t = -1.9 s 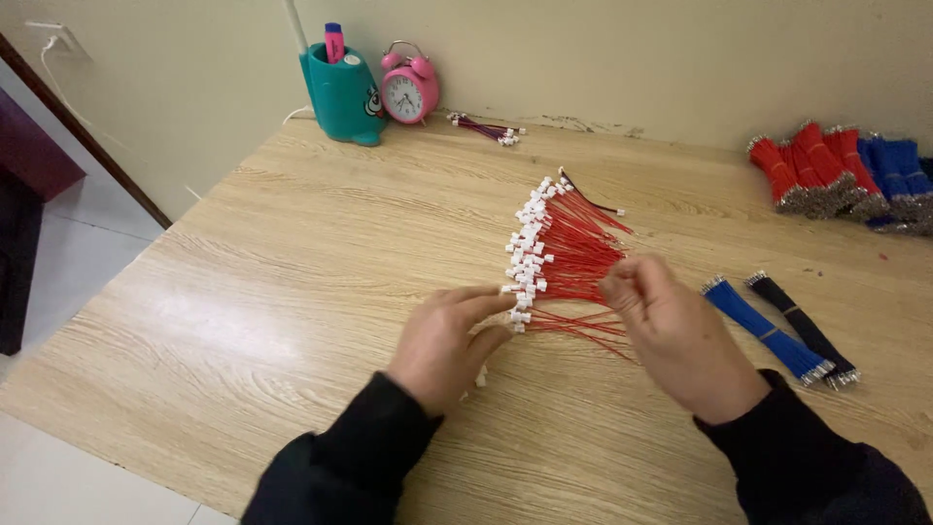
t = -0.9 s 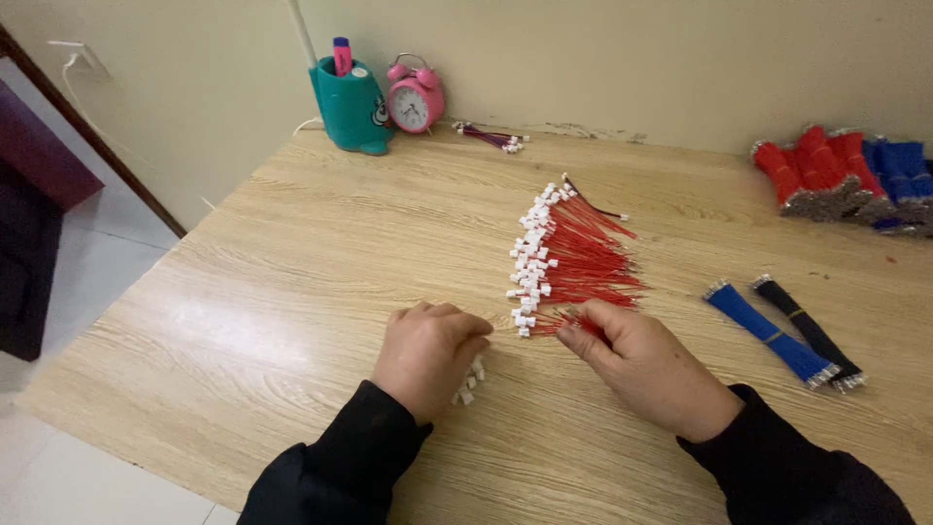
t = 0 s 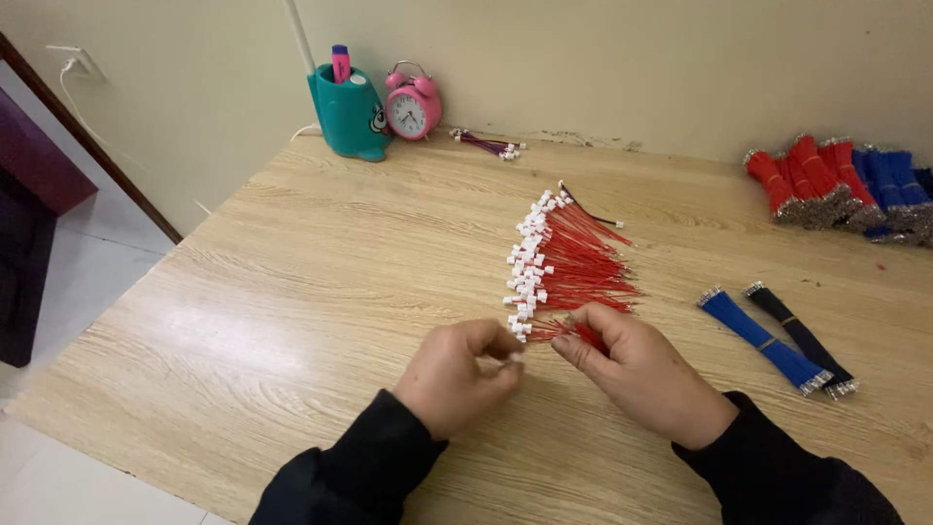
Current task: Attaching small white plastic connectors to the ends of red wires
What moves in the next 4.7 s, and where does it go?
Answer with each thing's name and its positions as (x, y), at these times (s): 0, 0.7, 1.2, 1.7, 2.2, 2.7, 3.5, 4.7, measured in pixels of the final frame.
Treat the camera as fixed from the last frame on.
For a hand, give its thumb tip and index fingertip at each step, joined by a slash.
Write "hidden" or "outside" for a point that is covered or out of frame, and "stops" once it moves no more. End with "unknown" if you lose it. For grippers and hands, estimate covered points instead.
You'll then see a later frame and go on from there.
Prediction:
bunch of red wires: (586, 334) (588, 336) (589, 332) (589, 336) (583, 336) (600, 313) (593, 323) (587, 336)
pile of loose white connectors: (416, 370) (416, 370) (416, 370) (416, 370) (416, 370) (416, 370) (494, 396) (497, 407)
small white connector: (515, 357) (537, 340) (537, 337) (536, 335) (539, 334) (536, 317) hidden hidden
left hand: (514, 364)/(520, 360) (545, 357)/(548, 329) (529, 342)/(534, 326) (529, 340)/(531, 322) (532, 339)/(540, 322) (538, 321)/(539, 307) (509, 422)/(506, 365) (539, 348)/(544, 340)
right hand: (555, 340)/(563, 352) (556, 344)/(577, 362) (563, 344)/(590, 359) (557, 346)/(592, 363) (560, 346)/(585, 364) (584, 308)/(580, 316) (573, 322)/(586, 335) (552, 345)/(560, 361)

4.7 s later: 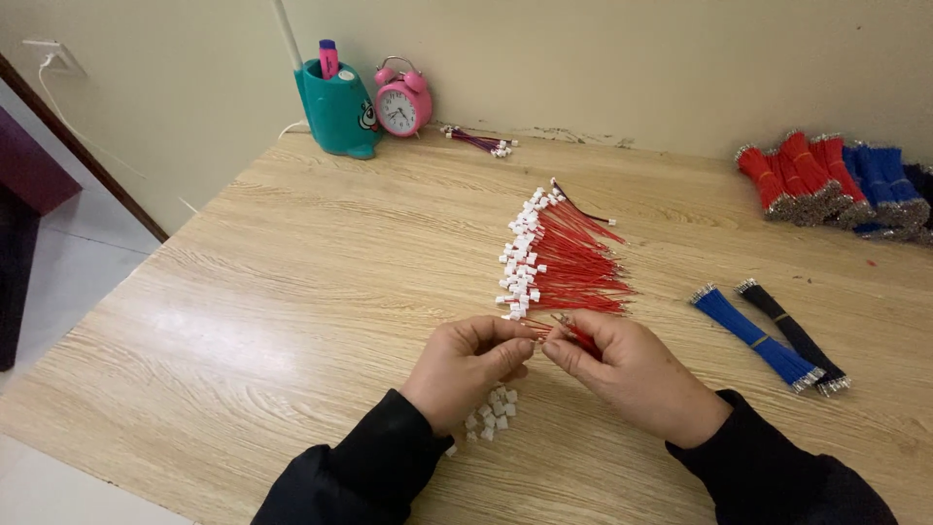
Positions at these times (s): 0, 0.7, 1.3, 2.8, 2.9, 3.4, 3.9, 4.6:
bunch of red wires: (579, 335) (588, 331) (584, 331) (634, 279) (620, 279) (582, 328) (573, 339) (571, 343)
small white connector: (535, 341) (528, 338) (528, 342) (507, 318) hidden hidden hidden hidden
small white connector: hidden hidden hidden hidden (465, 356) (502, 336) (521, 340) (521, 342)
left hand: (530, 347)/(536, 339) (522, 340)/(533, 330) (522, 345)/(527, 332) (493, 317)/(499, 290) (475, 334)/(479, 308) (502, 340)/(505, 339) (512, 334)/(525, 333) (512, 334)/(527, 332)
right hand: (544, 345)/(552, 361) (551, 338)/(560, 349) (550, 341)/(565, 356) (618, 273)/(620, 283) (607, 280)/(605, 286) (554, 333)/(536, 331) (541, 349)/(544, 364) (541, 348)/(568, 371)

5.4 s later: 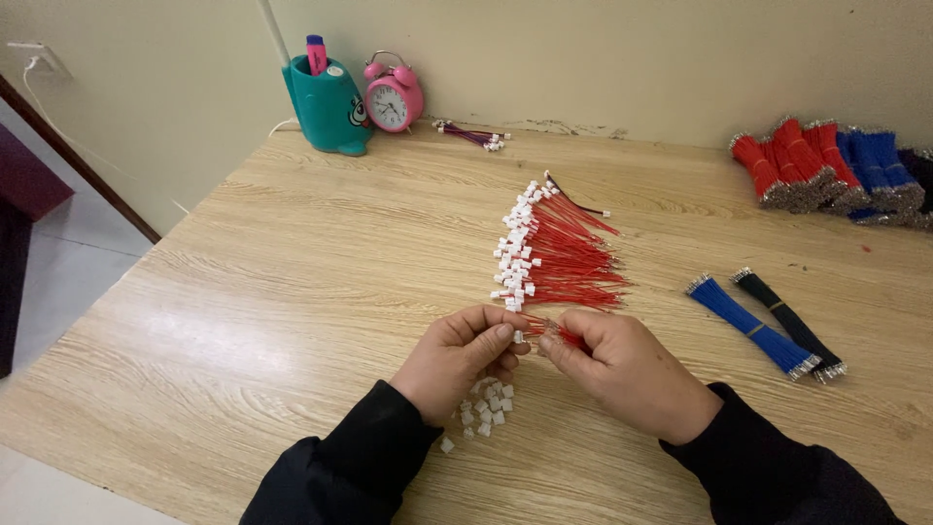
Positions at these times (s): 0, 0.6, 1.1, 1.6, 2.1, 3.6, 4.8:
bunch of red wires: (569, 337) (568, 336) (561, 340) (623, 279) (579, 323) (574, 327) (630, 273)
small white connector: hidden hidden hidden hidden hidden (520, 329) (509, 310)
left hand: (508, 329)/(523, 328) (519, 334)/(530, 330) (527, 331)/(535, 332) (458, 315)/(465, 273) (435, 353)/(438, 353) (514, 329)/(526, 320) (512, 323)/(518, 291)
right hand: (540, 342)/(563, 365) (548, 340)/(576, 363) (538, 343)/(544, 357) (601, 273)/(609, 283) (550, 330)/(566, 350) (549, 340)/(565, 353) (608, 271)/(617, 279)

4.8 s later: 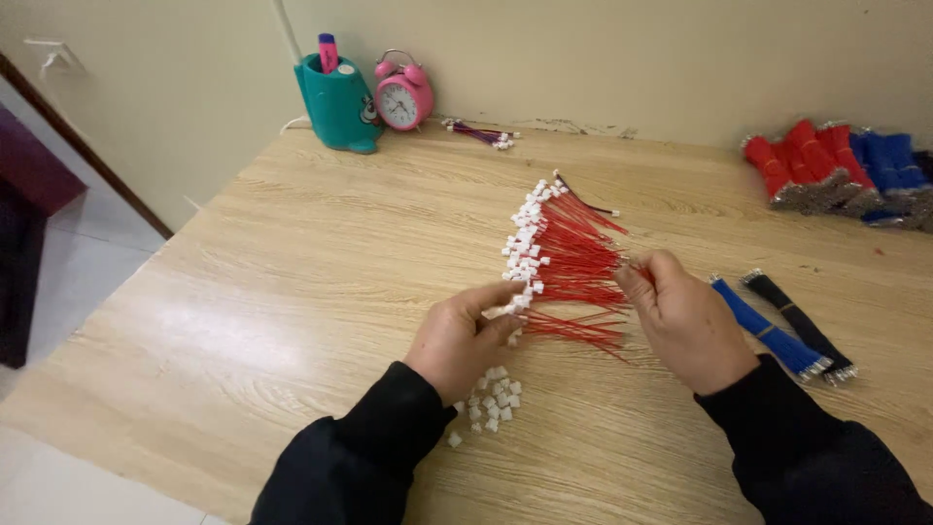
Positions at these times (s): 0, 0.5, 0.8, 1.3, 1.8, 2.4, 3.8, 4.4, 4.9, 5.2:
bunch of red wires: (640, 271) (592, 316) (582, 328) (583, 328) (587, 317) (588, 320) (601, 290) (601, 286) (589, 310) (578, 322)
small white connector: hidden hidden hidden hidden (523, 316) (533, 324) (563, 287) (550, 321) (550, 319) (524, 320)
left hand: (522, 319)/(528, 288) (413, 411)/(415, 395) (471, 353)/(464, 350) (547, 333)/(548, 333) (519, 308)/(524, 311) (527, 315)/(533, 318) (491, 319)/(493, 301) (459, 378)/(463, 359) (460, 381)/(454, 377) (495, 318)/(509, 313)
right hand: (619, 269)/(627, 277) (565, 316)/(579, 330) (551, 335)/(549, 339) (552, 335)/(541, 332) (560, 328)/(564, 335) (556, 330)/(559, 338) (592, 292)/(582, 303) (594, 292)/(582, 286) (566, 313)/(562, 317) (552, 328)/(553, 343)

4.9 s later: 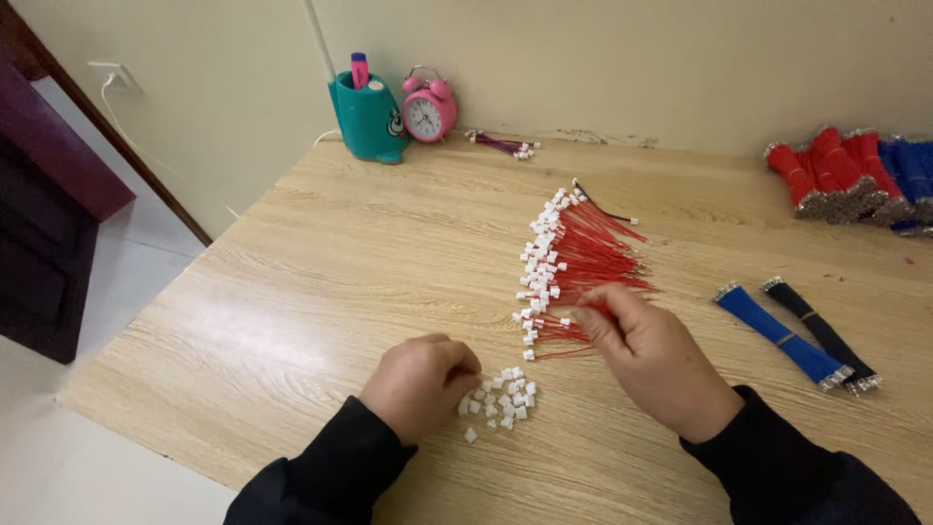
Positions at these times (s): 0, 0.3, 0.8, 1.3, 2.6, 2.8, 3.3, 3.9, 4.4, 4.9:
bunch of red wires: (602, 314) (591, 324) (597, 323) (602, 318) (593, 327) (589, 327) (583, 330) (616, 285) (600, 309) (582, 379)
small white connector: (564, 321) (540, 322) (565, 320) stops
small white connector: hidden (522, 321) (531, 321) (541, 322) (546, 329) (546, 328) (553, 325) (562, 326) stops
left hand: (478, 380)/(472, 376) (512, 320)/(525, 316) (549, 332)/(555, 325) (535, 324)/(546, 310) (538, 324)/(549, 320) (541, 324)/(550, 320) (547, 319)/(552, 316) (519, 378)/(521, 370) (471, 371)/(481, 355) (476, 429)/(471, 404)
right hand: (580, 316)/(576, 320) (566, 330)/(567, 345) (565, 332)/(570, 337) (573, 326)/(572, 330) (573, 338)/(588, 351) (574, 337)/(586, 347) (567, 333)/(564, 328) (603, 288)/(596, 290) (589, 310)/(587, 313) (566, 390)/(571, 383)

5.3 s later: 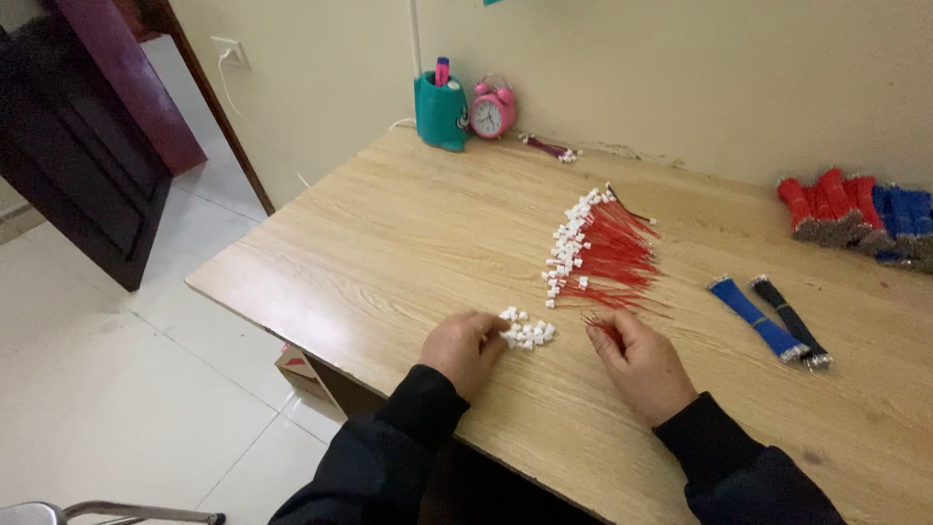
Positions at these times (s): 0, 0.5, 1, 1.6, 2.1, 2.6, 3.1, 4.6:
bunch of red wires: (608, 331) (621, 337) (624, 314) (591, 258) (609, 228) (598, 235) (608, 231) (610, 231)
left hand: (502, 340)/(506, 330) (554, 353)/(547, 334) (562, 325)/(552, 319) (547, 211)/(542, 212) (568, 232)/(570, 228) (570, 231)/(574, 233) (570, 240)/(579, 231) (567, 242)/(575, 234)
right hand: (592, 332)/(590, 327) (599, 329)/(595, 327) (604, 312)/(598, 312) (572, 255)/(573, 267) (598, 233)/(603, 252) (579, 241)/(577, 241) (587, 231)/(585, 234) (593, 239)/(591, 240)

